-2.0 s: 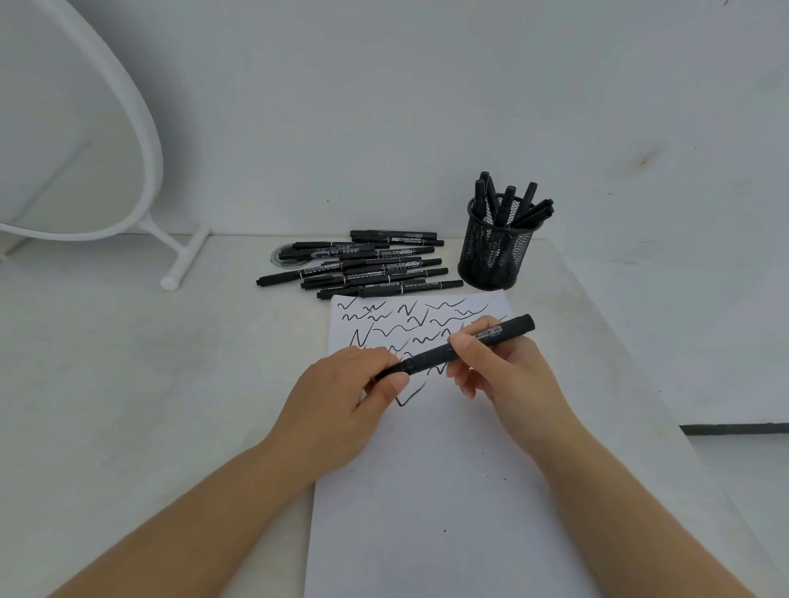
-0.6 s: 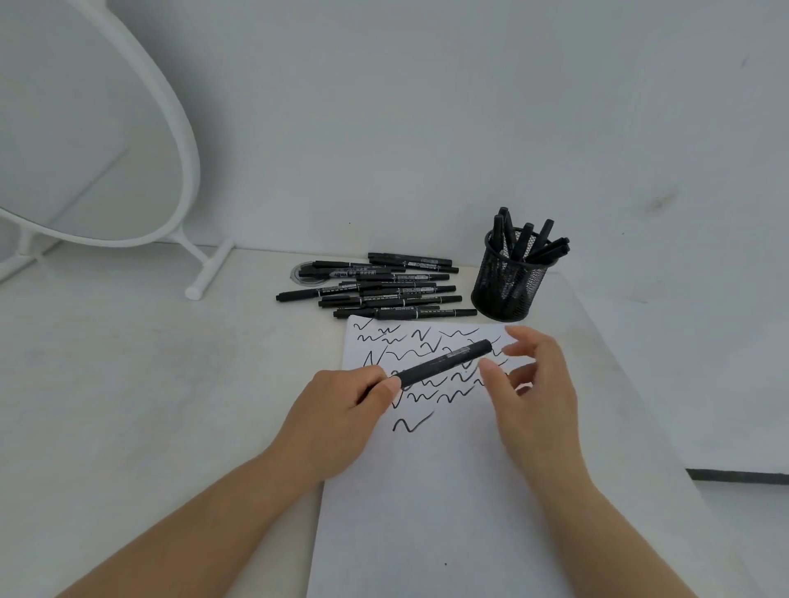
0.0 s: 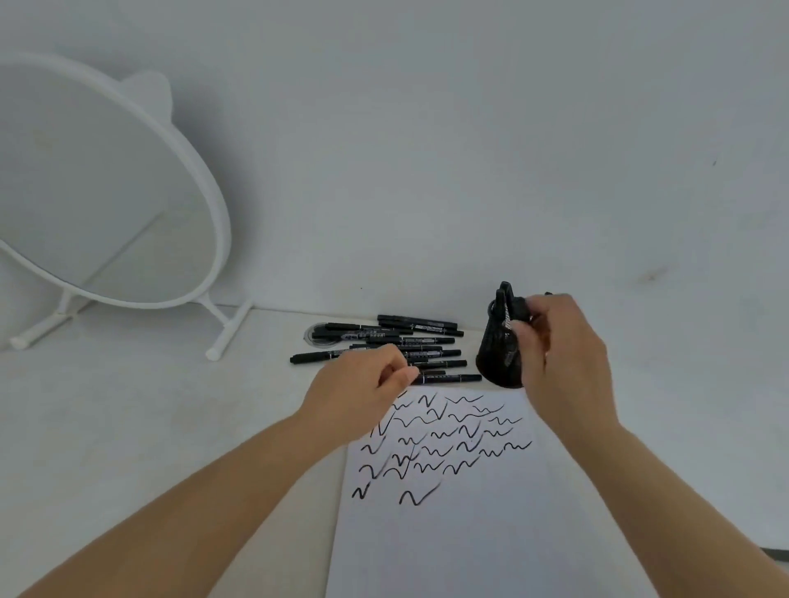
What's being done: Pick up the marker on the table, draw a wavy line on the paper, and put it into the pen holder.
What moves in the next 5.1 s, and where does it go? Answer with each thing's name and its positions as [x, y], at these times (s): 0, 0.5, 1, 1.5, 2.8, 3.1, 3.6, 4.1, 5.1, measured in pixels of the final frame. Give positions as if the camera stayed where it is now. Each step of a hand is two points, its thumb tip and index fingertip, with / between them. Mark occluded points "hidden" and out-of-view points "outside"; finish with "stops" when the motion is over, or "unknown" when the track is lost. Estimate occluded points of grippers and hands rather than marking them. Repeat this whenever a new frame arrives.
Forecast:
thick black marker: [520, 311] [561, 300] [527, 314] hidden hidden hidden hidden hidden hidden
thick black marker: [357, 334] [357, 334] [365, 332] [367, 311] [550, 445] [477, 452] [483, 473] [508, 469] [453, 493]
left hand: [413, 365]/[403, 380] [332, 327]/[337, 318] [332, 331]/[334, 325] [335, 311]/[332, 310] [356, 412]/[363, 446] [358, 438]/[365, 461] [375, 466]/[376, 483] [376, 466]/[373, 490] [396, 491]/[401, 484]
right hand: [516, 322]/[513, 309] [572, 289]/[580, 280] [528, 310]/[524, 298] [548, 330]/[534, 307] [523, 418]/[524, 447] [451, 440]/[449, 456] [459, 461]/[459, 470] [486, 458]/[488, 476] [463, 481]/[444, 485]

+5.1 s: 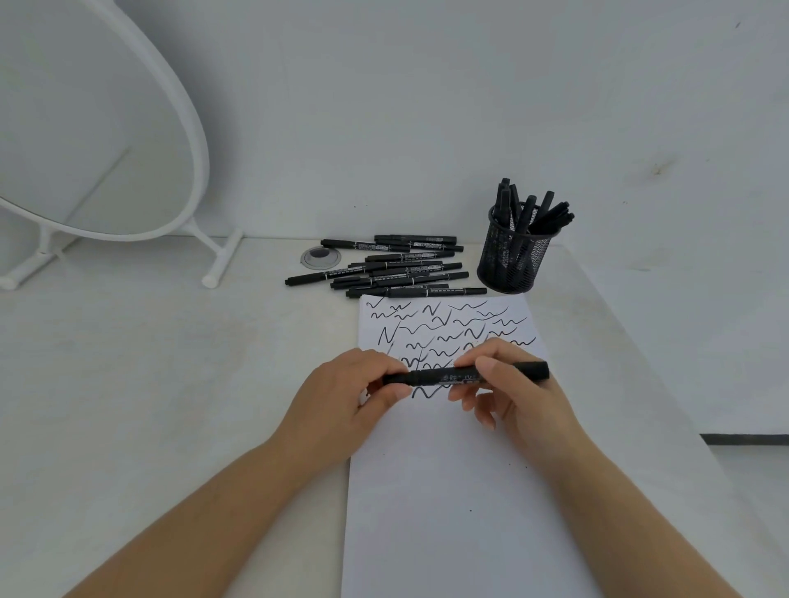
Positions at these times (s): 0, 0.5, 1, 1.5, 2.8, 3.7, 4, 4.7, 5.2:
thick black marker: [464, 375] [480, 386] [487, 389] [479, 380] [569, 177] [538, 224] hidden hidden hidden
thick black marker: [415, 238] [415, 238] [415, 238] [415, 238] [415, 238] [415, 238] [418, 238] [495, 291] [484, 355]
left hand: [408, 382]/[412, 378] [427, 393]/[420, 405] [429, 402]/[425, 432] [420, 387]/[422, 415] [381, 225]/[392, 219] [399, 241]/[396, 233] [394, 235]/[395, 230] [447, 309]/[443, 309] [439, 368]/[416, 399]
right hand: [472, 364]/[455, 371] [486, 362]/[479, 387] [488, 369]/[485, 392] [483, 361]/[477, 384] [557, 180]/[607, 100] [531, 226]/[528, 198] [533, 227]/[529, 192] [468, 280]/[459, 313] [479, 327]/[465, 365]

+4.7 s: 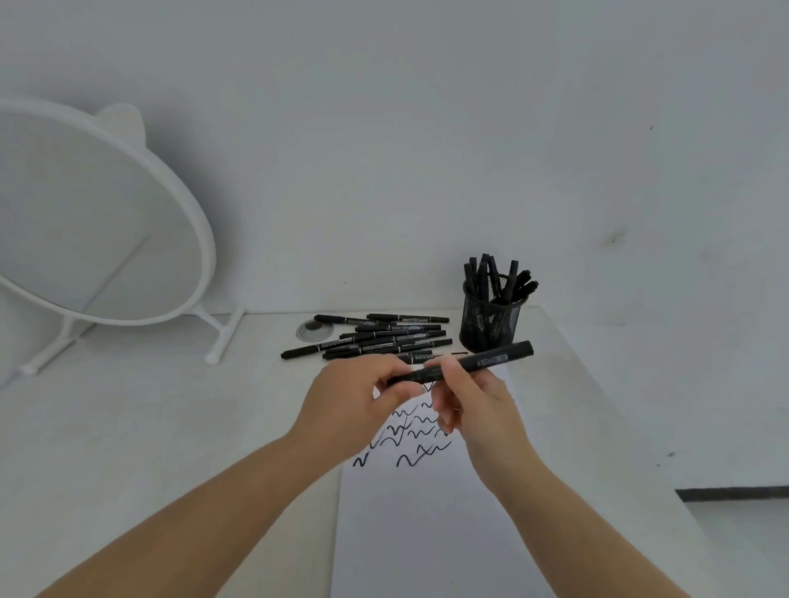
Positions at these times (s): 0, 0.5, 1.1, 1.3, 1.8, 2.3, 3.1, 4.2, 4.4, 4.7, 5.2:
thick black marker: [461, 365] [453, 424] [582, 380] [526, 385] [514, 415] [511, 417] [488, 399] [440, 433] [442, 434] [438, 437] [443, 441]
left hand: [420, 382]/[417, 382] [413, 440]/[394, 470] [359, 433]/[360, 484] [373, 414]/[379, 455] [355, 421]/[363, 448] [364, 427]/[366, 451] [373, 441]/[386, 454] [389, 456]/[404, 454] [391, 453]/[391, 463] [391, 449]/[394, 462] [390, 461]/[388, 484]
right hand: [438, 355]/[431, 385] [450, 397]/[438, 435] [569, 362]/[556, 389] [492, 378]/[489, 396] [489, 408]/[489, 421] [487, 414]/[490, 422] [495, 387]/[476, 396] [460, 419]/[452, 429] [449, 417]/[453, 433] [447, 422]/[449, 441] [450, 422]/[451, 440]

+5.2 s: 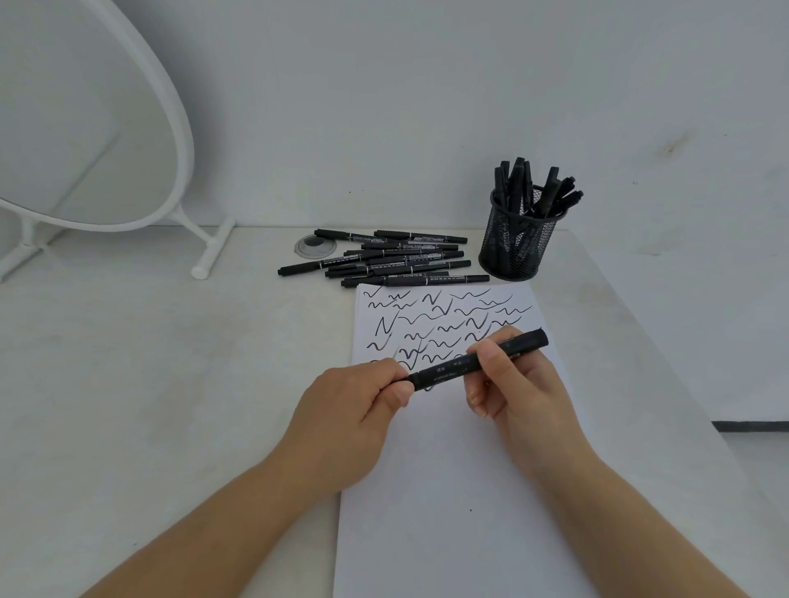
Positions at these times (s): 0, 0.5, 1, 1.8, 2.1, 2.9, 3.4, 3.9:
thick black marker: [469, 364] [458, 360] [433, 360] [550, 169] [575, 153] [545, 209] hidden hidden
thin double-ended black marker: [432, 280] [432, 280] [432, 280] [432, 280] [437, 276] [428, 275] [433, 244] [519, 298]
left hand: [407, 383]/[405, 407] [401, 377]/[395, 413] [388, 355]/[394, 389] [422, 267]/[422, 262] [421, 270]/[417, 263] [414, 277]/[406, 269] [404, 254]/[402, 256] [426, 323]/[427, 374]
right hand: [478, 343]/[476, 363] [468, 343]/[471, 361] [479, 344]/[467, 351] [532, 188]/[539, 156] [581, 138]/[615, 68] [539, 201]/[543, 199] [513, 239]/[506, 249] [518, 281]/[511, 307]

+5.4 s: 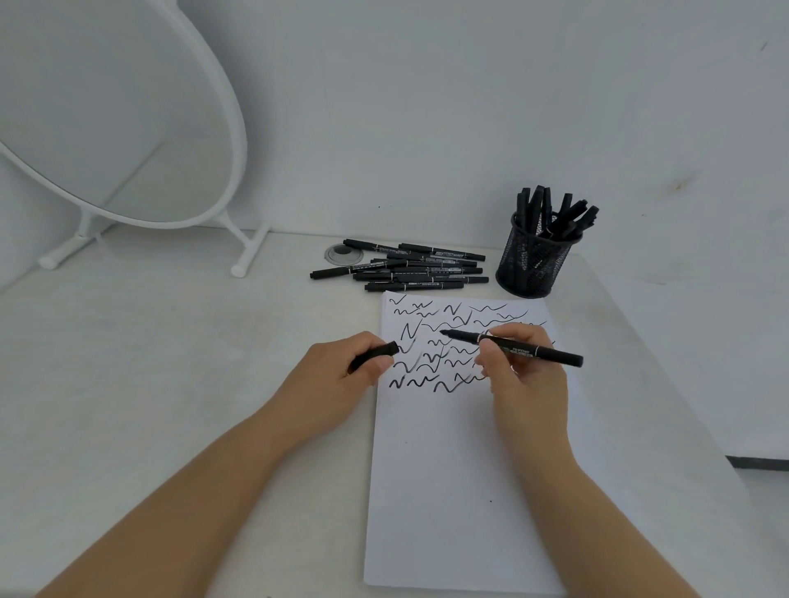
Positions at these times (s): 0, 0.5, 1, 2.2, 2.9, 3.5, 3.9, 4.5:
thin double-ended black marker: [512, 346] [489, 354] [449, 364] [449, 367] [490, 295] [476, 283] [579, 197] [559, 219]
left hand: [386, 353]/[392, 364] [397, 367]/[407, 371] [406, 373]/[412, 386] [405, 368]/[402, 400] [438, 303]/[446, 279] [460, 277]/[455, 281] [386, 274]/[392, 266] [379, 287]/[384, 274]
right hand: [483, 340]/[488, 337] [485, 345]/[470, 350] [448, 358]/[451, 362] [445, 364]/[444, 367] [501, 300]/[488, 289] [476, 291]/[463, 280] [566, 196]/[566, 192] [555, 213]/[556, 195]

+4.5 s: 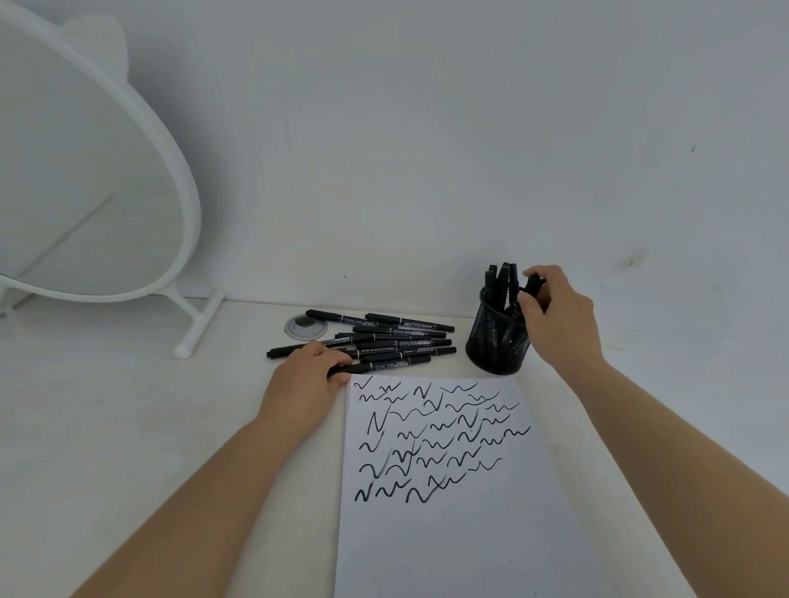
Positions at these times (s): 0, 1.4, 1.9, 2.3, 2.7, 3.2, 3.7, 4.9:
thin double-ended black marker: [380, 365] [542, 410] [457, 478] [440, 490] [487, 470] [473, 470] [429, 482] [421, 469]
left hand: [344, 366]/[349, 351] [303, 434]/[322, 475] [314, 428]/[327, 461] [333, 440]/[340, 472] [336, 446]/[343, 474] [361, 476]/[369, 489] [373, 493]/[375, 516] [350, 463]/[357, 509]
right hand: [523, 293]/[523, 275] [507, 407]/[500, 429] [427, 483]/[429, 500] [411, 501]/[403, 502] [448, 466]/[452, 471] [466, 464]/[451, 471] [437, 483]/[431, 486] [450, 471]/[440, 467]

